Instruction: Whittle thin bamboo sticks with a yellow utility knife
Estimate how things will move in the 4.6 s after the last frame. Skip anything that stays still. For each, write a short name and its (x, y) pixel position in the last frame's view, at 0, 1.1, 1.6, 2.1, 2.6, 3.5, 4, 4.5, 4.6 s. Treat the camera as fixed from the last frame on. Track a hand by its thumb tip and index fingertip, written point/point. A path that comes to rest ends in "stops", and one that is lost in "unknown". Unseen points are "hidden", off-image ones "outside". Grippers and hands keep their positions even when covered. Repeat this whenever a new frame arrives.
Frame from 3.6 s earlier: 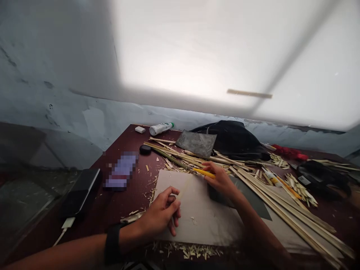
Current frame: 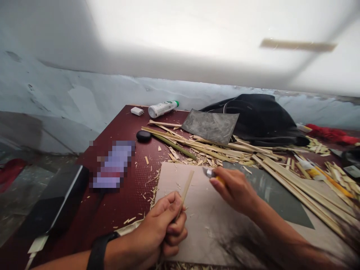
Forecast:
yellow utility knife: (217, 178) (228, 155) (201, 194) (220, 155) (209, 193) (219, 171) (205, 195) (204, 181) (202, 179)
short thin bamboo stick: (178, 208) (182, 208) (180, 203) (185, 216) (183, 211) (183, 210) (182, 209) (177, 201) (177, 198)
left hand: (181, 198)/(179, 213) (183, 203)/(179, 217) (183, 199)/(178, 213) (182, 204)/(178, 217) (185, 205)/(182, 219) unknown
right hand: (213, 179)/(217, 183) (223, 159)/(227, 167) (196, 200)/(206, 200) (214, 165)/(220, 172) (200, 199)/(206, 194) (216, 171)/(225, 177) (198, 201)/(207, 199) (198, 185)/(208, 183) (198, 183)/(208, 182)

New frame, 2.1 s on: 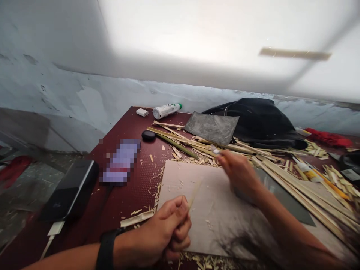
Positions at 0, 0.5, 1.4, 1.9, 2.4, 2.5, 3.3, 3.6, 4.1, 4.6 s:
yellow utility knife: (220, 155) (209, 190) (220, 170) (206, 191) (205, 179) (203, 176) (212, 168) (199, 179) (196, 176) (197, 170)
short thin bamboo stick: (187, 208) (186, 204) (185, 203) (185, 202) (180, 195) (180, 193) (180, 206) (179, 198) (178, 194) (176, 190)
right hand: (214, 164)/(220, 171) (201, 194)/(206, 191) (217, 169)/(224, 175) (199, 196)/(208, 195) (199, 182)/(209, 181) (199, 180)/(209, 180) (206, 171)/(212, 177) (192, 183)/(202, 183) (189, 181)/(200, 181) (188, 171)/(198, 169)

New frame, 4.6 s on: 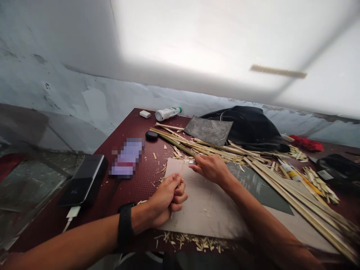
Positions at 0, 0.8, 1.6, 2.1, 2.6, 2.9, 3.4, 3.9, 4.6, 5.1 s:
yellow utility knife: (197, 166) (200, 179) (213, 162) (200, 181) (199, 176) (199, 171) (213, 163) (199, 175) (248, 146) (201, 176)
short thin bamboo stick: (179, 181) (183, 187) (186, 185) (185, 184) (184, 184) (181, 181) (185, 186) (185, 184) (186, 190) (185, 185)
left hand: (185, 173)/(179, 183) (187, 177)/(183, 191) (188, 184)/(184, 194) (189, 181)/(184, 193) (187, 180)/(182, 191) (186, 175)/(181, 187) (188, 181)/(181, 193) (188, 180)/(183, 192) (189, 184)/(182, 197) (188, 182)/(185, 194)
right hand: (189, 167)/(197, 166) (193, 183)/(204, 183) (209, 161)/(219, 168) (194, 185)/(206, 185) (194, 179)/(206, 179) (192, 176)/(203, 174) (207, 166)/(217, 172) (192, 180)/(203, 180) (240, 144)/(246, 156) (195, 183)/(204, 181)

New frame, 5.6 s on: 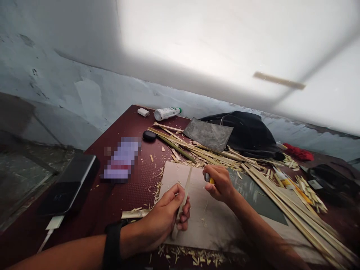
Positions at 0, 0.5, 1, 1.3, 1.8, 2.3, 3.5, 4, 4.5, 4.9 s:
yellow utility knife: (210, 179) (199, 187) (201, 182) (241, 150) (204, 193) (203, 197) (211, 176) (201, 190) (205, 193) (209, 195)
short thin bamboo stick: (183, 201) (183, 198) (181, 198) (186, 200) (189, 199) (189, 199) (186, 196) (187, 194) (192, 206) (188, 196)
left hand: (187, 190)/(184, 200) (189, 191)/(181, 202) (189, 189)/(180, 199) (190, 201)/(183, 211) (191, 199)/(185, 208) (191, 200)/(185, 210) (191, 194)/(184, 203) (192, 195)/(184, 203) (192, 202)/(185, 210) (190, 195)/(184, 204)
right hand: (206, 188)/(207, 182) (192, 192)/(203, 192) (191, 188)/(202, 184) (231, 153)/(236, 164) (201, 201)/(207, 196) (202, 206)/(206, 202) (209, 176)/(218, 181) (196, 199)/(205, 193) unknown

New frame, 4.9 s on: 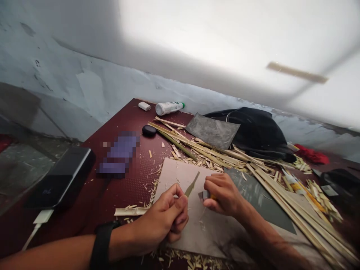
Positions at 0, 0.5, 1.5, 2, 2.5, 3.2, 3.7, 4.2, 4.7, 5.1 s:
yellow utility knife: (209, 196) (202, 193) (262, 137) (207, 185) (201, 182) (218, 169) (213, 179) (204, 190) (201, 186) (201, 180)
short thin bamboo stick: (186, 196) (186, 196) (183, 195) (185, 195) (185, 194) (180, 212) (181, 209) (180, 208) (180, 203) (181, 198)
left hand: (188, 196)/(182, 204) (190, 196)/(182, 206) (189, 197)/(179, 207) (191, 196)/(182, 203) (188, 194)/(181, 203) (192, 193)/(189, 203) (191, 193)/(189, 203) (189, 195)/(184, 204) (189, 195)/(183, 204) (189, 193)/(182, 202)
right hand: (203, 204)/(211, 198) (194, 202)/(204, 197) (234, 154)/(234, 166) (201, 195)/(209, 188) (194, 189)/(204, 183) (210, 167)/(218, 174) (199, 177)/(196, 172) (194, 194)/(206, 194) (191, 189)/(203, 191) (196, 180)/(206, 183)

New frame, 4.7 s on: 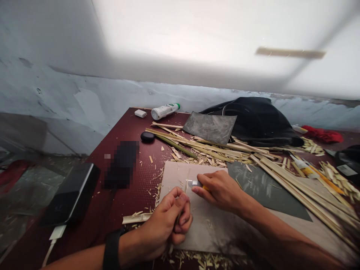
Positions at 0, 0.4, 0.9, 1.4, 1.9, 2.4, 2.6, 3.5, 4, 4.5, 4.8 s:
yellow utility knife: (202, 185) (203, 179) (208, 179) (217, 178) (209, 188) (215, 176) (208, 190) (198, 191) (201, 193) (204, 197) (207, 196)
short thin bamboo stick: (181, 205) (181, 201) (183, 201) (186, 204) (185, 196) (187, 198) (184, 194) (183, 190) (182, 191) (186, 194) (187, 195)
left hand: (187, 197)/(185, 206) (187, 195)/(183, 204) (195, 198)/(184, 204) (194, 198)/(187, 205) (189, 196)/(183, 199) (188, 196)/(182, 201) (187, 195)/(182, 199) (187, 194)/(181, 199) (185, 192)/(179, 196) (188, 196)/(181, 202) (190, 196)/(183, 201)
right hand: (192, 190)/(205, 189) (196, 179)/(208, 181) (196, 180)/(195, 170) (203, 175)/(199, 174) (200, 195)/(209, 191) (205, 182)/(214, 179) (199, 199)/(207, 191) (190, 198)/(204, 202) (192, 198)/(206, 201) (194, 205)/(209, 204) (196, 205)/(211, 202)

